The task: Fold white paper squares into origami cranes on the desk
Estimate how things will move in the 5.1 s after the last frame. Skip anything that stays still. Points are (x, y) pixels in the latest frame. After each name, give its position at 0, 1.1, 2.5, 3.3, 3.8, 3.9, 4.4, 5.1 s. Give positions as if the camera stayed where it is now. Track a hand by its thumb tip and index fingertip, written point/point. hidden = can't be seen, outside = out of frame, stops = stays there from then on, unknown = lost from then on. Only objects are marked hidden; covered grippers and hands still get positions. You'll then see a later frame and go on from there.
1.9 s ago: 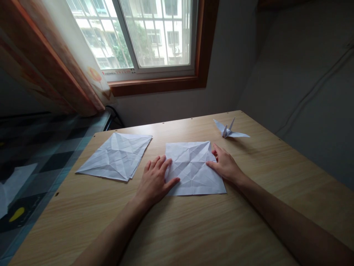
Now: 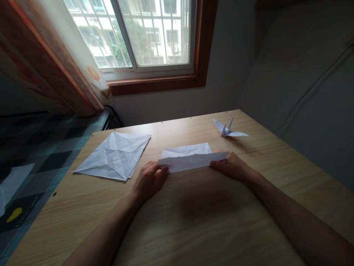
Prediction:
creased white paper square: (190, 159) (188, 171) (184, 165) (181, 162) (184, 167) (187, 166) (182, 160) (184, 171)
left hand: (165, 171)/(169, 163) (184, 182)/(185, 176) (187, 188)/(187, 182) (183, 179)/(186, 174) (180, 179)/(183, 177) (180, 177)/(181, 179) (175, 165)/(168, 151) (175, 176)/(182, 164)
right hand: (210, 164)/(211, 166) (194, 181)/(187, 163) (193, 186)/(191, 189) (200, 170)/(195, 166) (209, 160)/(203, 154) (212, 160)/(205, 148) (206, 170)/(200, 161) (200, 175)/(193, 172)

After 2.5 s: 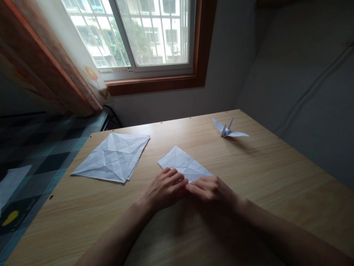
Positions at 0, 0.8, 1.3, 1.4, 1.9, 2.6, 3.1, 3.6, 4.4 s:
creased white paper square: (184, 166) (180, 164) (183, 168) (186, 167) (182, 161) (184, 172) (185, 172) (189, 172) (188, 164)
left hand: (187, 189)/(186, 184) (182, 180)/(186, 176) (180, 180)/(183, 179) (179, 178)/(181, 181) (175, 167)/(167, 152) (175, 177)/(182, 165) (183, 185)/(182, 165) (184, 188)/(190, 172) (178, 173)/(182, 168)
right hand: (193, 188)/(191, 191) (200, 171)/(195, 167) (209, 161)/(202, 155) (212, 161)/(205, 149) (207, 171)/(200, 162) (200, 176)/(193, 174) (197, 174)/(189, 169) (214, 171)/(206, 170) (215, 168)/(205, 151)

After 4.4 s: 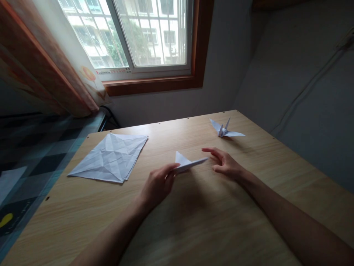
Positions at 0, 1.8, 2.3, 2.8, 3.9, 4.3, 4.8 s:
creased white paper square: (185, 163) (183, 175) (186, 173) (194, 171) (184, 180) (186, 179) (183, 171)
left hand: (176, 173)/(180, 168) (196, 194)/(180, 153) unknown
right hand: (212, 168)/(202, 151) (185, 183)/(183, 167) (189, 178)/(185, 160) (190, 172)/(196, 150) (189, 186)/(183, 170) (192, 196)/(191, 167) (192, 187)/(186, 177)

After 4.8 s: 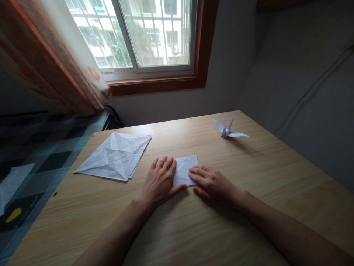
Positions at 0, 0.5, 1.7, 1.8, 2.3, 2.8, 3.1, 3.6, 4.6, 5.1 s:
left hand: (187, 186)/(178, 163) (182, 181)/(184, 180) (181, 174)/(179, 178) (180, 173)/(178, 176) (180, 171)/(177, 174) (181, 173)/(178, 174) (182, 171)/(178, 176) (183, 171)/(178, 175) (188, 181)/(192, 176) (185, 182)/(190, 172)
right hand: (195, 187)/(188, 176) (202, 177)/(200, 181) (198, 176)/(199, 178) (197, 175)/(200, 177) (198, 171)/(199, 173) (200, 173)/(203, 174) stops

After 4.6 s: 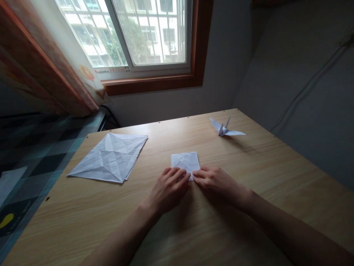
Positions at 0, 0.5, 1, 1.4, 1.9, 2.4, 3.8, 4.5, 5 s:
creased white paper square: (185, 166) (190, 170) (191, 172) (191, 175) (191, 174) (191, 175) (189, 174) (189, 177) (190, 177)
left hand: (185, 181)/(189, 176) (182, 183)/(187, 172) (185, 190)/(189, 175) (184, 190)/(190, 176) (188, 193)/(192, 174) (190, 193)/(191, 172) (193, 196)/(185, 162) (188, 192)/(178, 187) (187, 190)/(178, 186)

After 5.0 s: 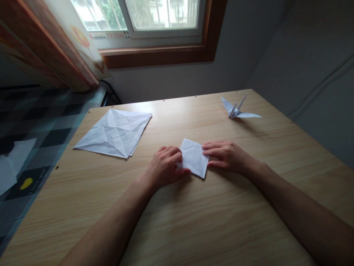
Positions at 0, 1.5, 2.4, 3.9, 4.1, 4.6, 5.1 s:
creased white paper square: (193, 157) (191, 150) (189, 155) stops
left hand: (190, 170)/(180, 165) (180, 158)/(177, 163) (192, 175)/(185, 136) (187, 161)/(186, 137) (184, 160)/(184, 138) (184, 156)/(183, 139) (185, 155)/(184, 155)
right hand: (208, 164)/(202, 157) (204, 164)/(206, 166) (187, 175)/(186, 164) (192, 171)/(190, 164) (195, 163)/(198, 163) (198, 160)/(193, 161) (197, 161)/(189, 160)

